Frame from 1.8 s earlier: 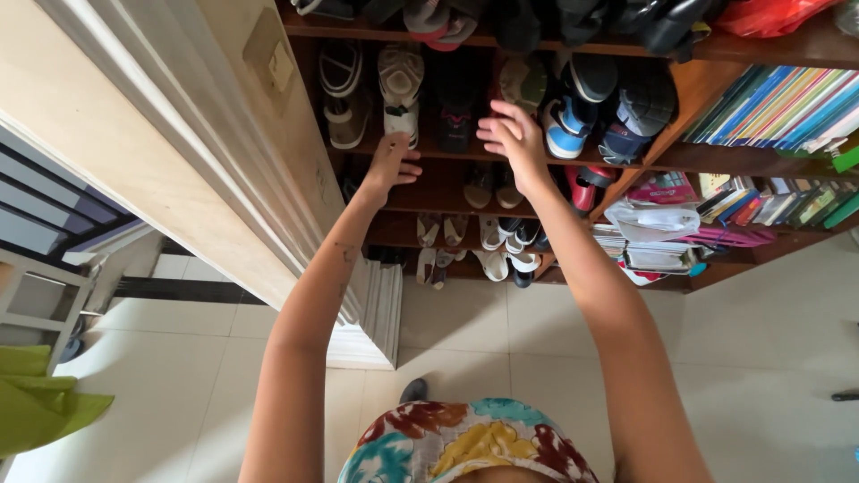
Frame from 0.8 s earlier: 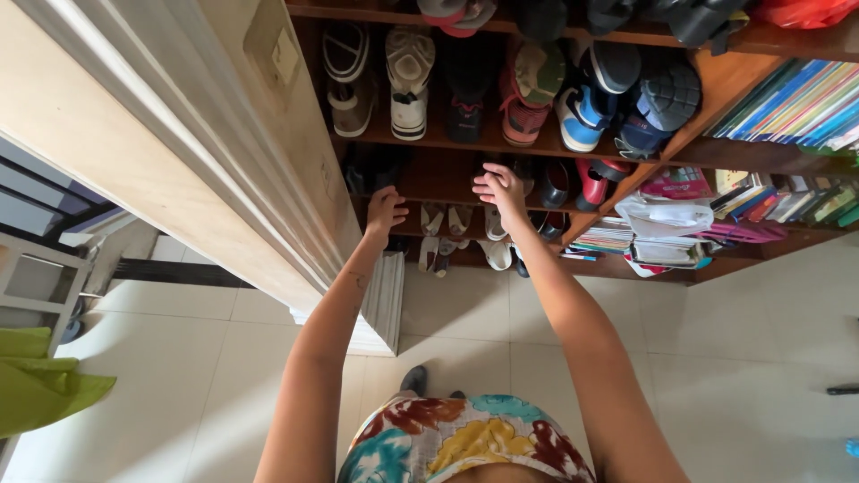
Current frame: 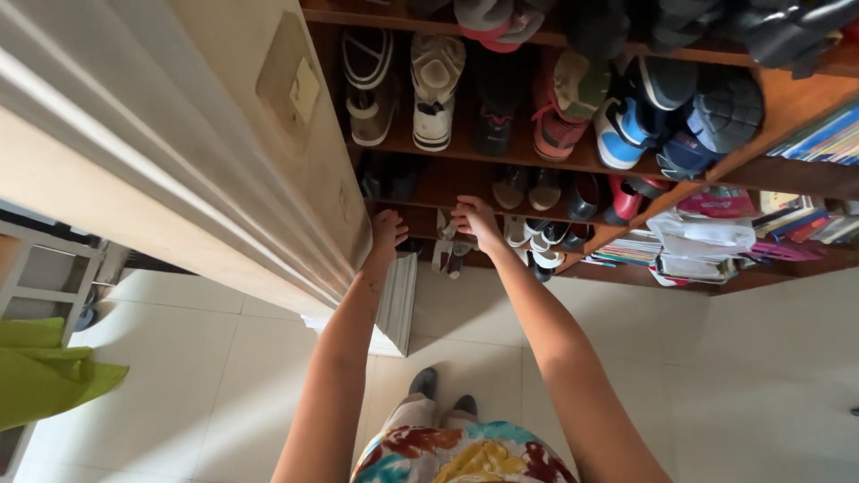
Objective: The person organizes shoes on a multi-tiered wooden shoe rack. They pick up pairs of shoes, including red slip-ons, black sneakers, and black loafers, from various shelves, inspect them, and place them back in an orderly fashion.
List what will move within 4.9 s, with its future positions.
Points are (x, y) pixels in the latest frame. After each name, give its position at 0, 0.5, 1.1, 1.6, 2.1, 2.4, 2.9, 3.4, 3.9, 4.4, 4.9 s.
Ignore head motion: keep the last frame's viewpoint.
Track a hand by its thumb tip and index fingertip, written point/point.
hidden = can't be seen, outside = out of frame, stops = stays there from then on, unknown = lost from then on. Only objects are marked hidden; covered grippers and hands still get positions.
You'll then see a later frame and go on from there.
black flat shoe with beige insole: (372, 178) (372, 178) (372, 178) (362, 192) (385, 185) (409, 200) (433, 223) (452, 223) (470, 206) (484, 200) (518, 179)
black loafer with black insole: (403, 177) (403, 177) (403, 177) (393, 196) (425, 196) (455, 208) (495, 231) (517, 227) (544, 218) (570, 211) (622, 190)
left hand: (396, 209)/(392, 208) (387, 192)/(382, 205) (365, 177)/(354, 213) (361, 179)/(356, 213) (387, 202)/(374, 201) (388, 217)/(384, 224) (408, 252)/(415, 253) (416, 260)/(425, 263) (433, 251)/(425, 243) (438, 253)/(439, 218) (440, 237)/(448, 198)
right hand: (457, 203)/(457, 197) (423, 192)/(437, 194) (389, 184)/(417, 198) (392, 227)/(401, 208) (425, 238)/(434, 231) (453, 252)/(462, 242) (493, 282)/(508, 265) (509, 284)/(527, 258) (527, 274)/(546, 246) (548, 272)/(563, 246) (587, 264)/(594, 233)

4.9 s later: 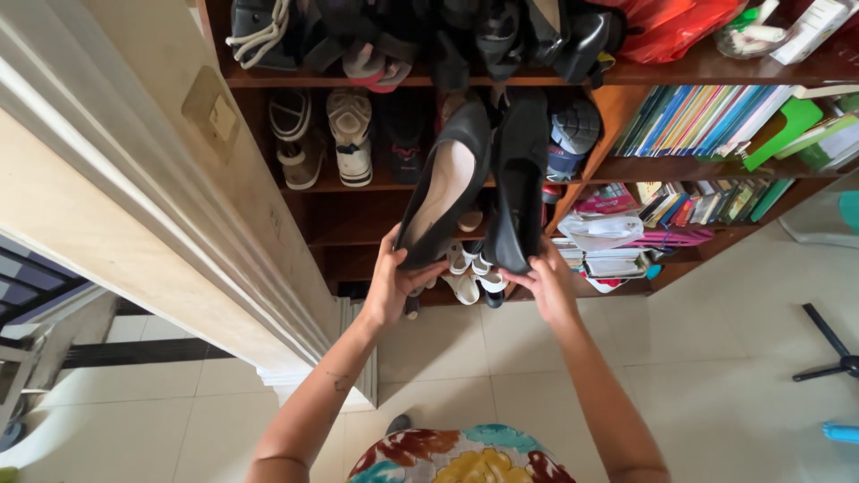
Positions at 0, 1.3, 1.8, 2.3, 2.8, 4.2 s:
black flat shoe with beige insole: (446, 184) outside outside hidden hidden hidden
black loafer with black insole: (519, 178) outside outside outside (529, 3) hidden
left hand: (404, 250)/(406, 221) outside outside unknown
right hand: (530, 255)/(531, 230) outside outside outside outside (518, 256)/(517, 242)

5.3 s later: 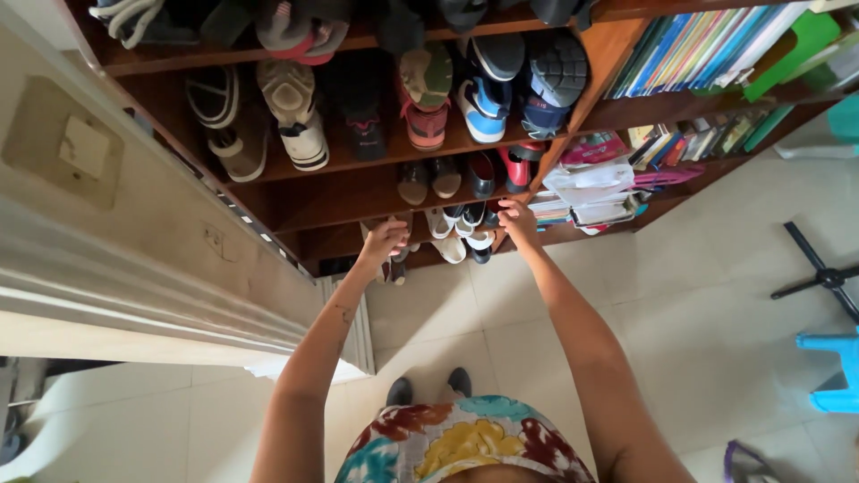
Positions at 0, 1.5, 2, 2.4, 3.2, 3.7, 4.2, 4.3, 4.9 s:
tan sandal with dark strap: (412, 182) (418, 183) (421, 190) (420, 188) (369, 220) (321, 219) (305, 214) (304, 212) (311, 216)
tan sandal with dark strap: (446, 177) (447, 182) (451, 187) (448, 189) (415, 210) (385, 208) (351, 211) (345, 210) (343, 216)
left hand: (404, 232)/(406, 220) (422, 192)/(410, 182) (433, 187)/(419, 181) (430, 197)/(414, 176) (386, 250)/(367, 241) (345, 241)/(320, 234) (328, 225)/(306, 216) stops
right hand: (497, 210)/(498, 200) (446, 184)/(455, 166) (440, 178)/(451, 171) (439, 195)/(445, 180) (419, 233)/(422, 215) (387, 229)/(391, 207) (347, 218)/(354, 197) (342, 218)/(349, 196) (345, 219)/(342, 196)

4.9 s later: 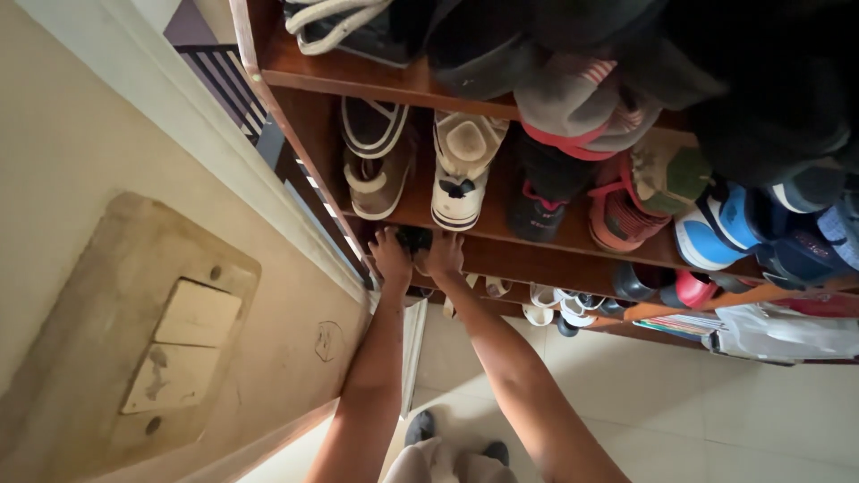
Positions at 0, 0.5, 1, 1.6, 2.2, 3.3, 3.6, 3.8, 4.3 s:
tan sandal with dark strap: (395, 241) (391, 247) (391, 261) stops
left hand: (401, 247)/(390, 226) (394, 240)/(388, 227) (444, 270)/(439, 247) (536, 304)/(539, 280) (618, 319)/(623, 296) (627, 336)/(632, 313) (623, 340)/(627, 316) (630, 347)/(633, 319) (698, 402)/(694, 358)
right hand: (429, 252)/(436, 223) (423, 263)/(433, 227) (479, 282)/(488, 243) (598, 313)/(616, 276) (693, 341)/(720, 312) (748, 362)/(767, 337) (754, 374)/(770, 344) (770, 393)/(786, 358) outside

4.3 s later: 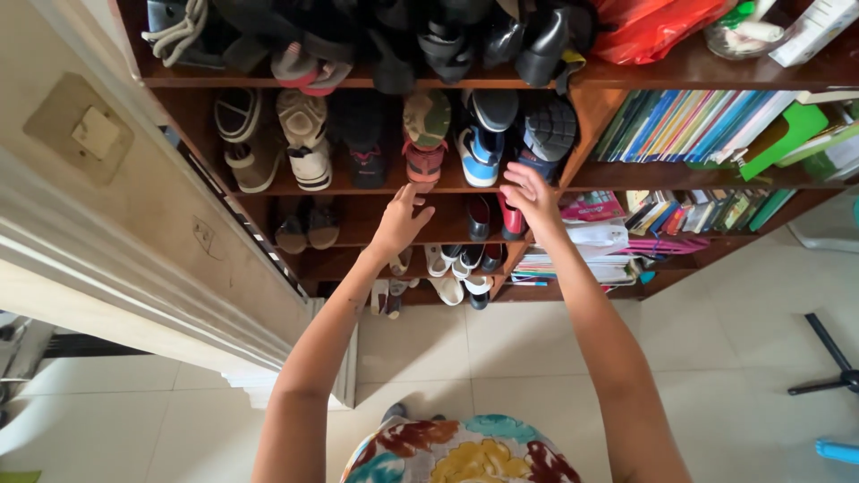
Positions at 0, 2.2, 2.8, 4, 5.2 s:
black loafer with black insole: hidden (522, 7) (511, 88) (440, 130) (343, 128)
left hand: (433, 207)/(428, 188) (396, 85)/(394, 58) (470, 135)/(457, 99) (432, 199)/(423, 166) (344, 189)/(340, 167)
right hand: (505, 187)/(511, 161) outside (507, 163)/(548, 117) (447, 232)/(476, 173) outside

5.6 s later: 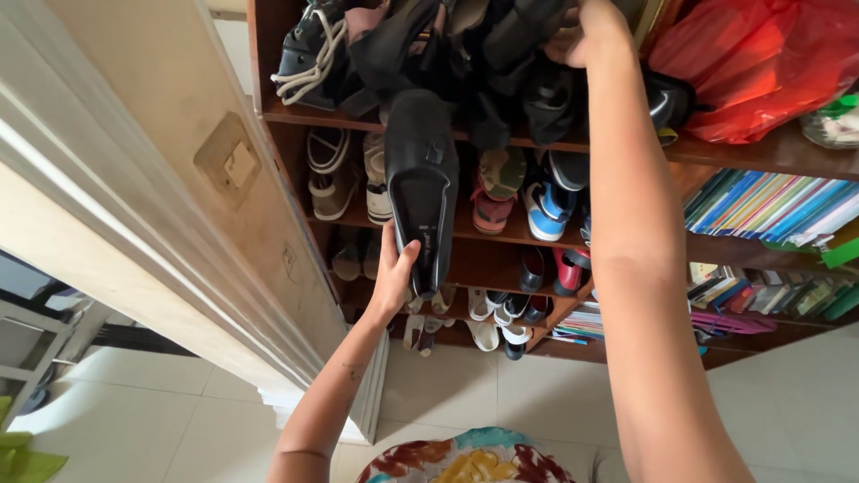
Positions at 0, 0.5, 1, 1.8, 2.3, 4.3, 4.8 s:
black flat shoe with beige insole: (521, 27) (527, 51) (527, 154) (536, 243) (540, 244) hidden hidden
black loafer with black insole: (421, 185) (428, 174) (435, 177) (451, 205) (453, 210) (422, 198) (420, 195)
left hand: (415, 239)/(412, 218) (426, 229)/(420, 206) (432, 233)/(424, 209) (441, 261)/(433, 232) (442, 266)/(436, 237) (408, 248)/(409, 225) (400, 235)/(404, 212)
right hand: outside/(569, 12) outside (551, 196)/(565, 155) (548, 279)/(568, 252) (551, 279)/(573, 256) unknown

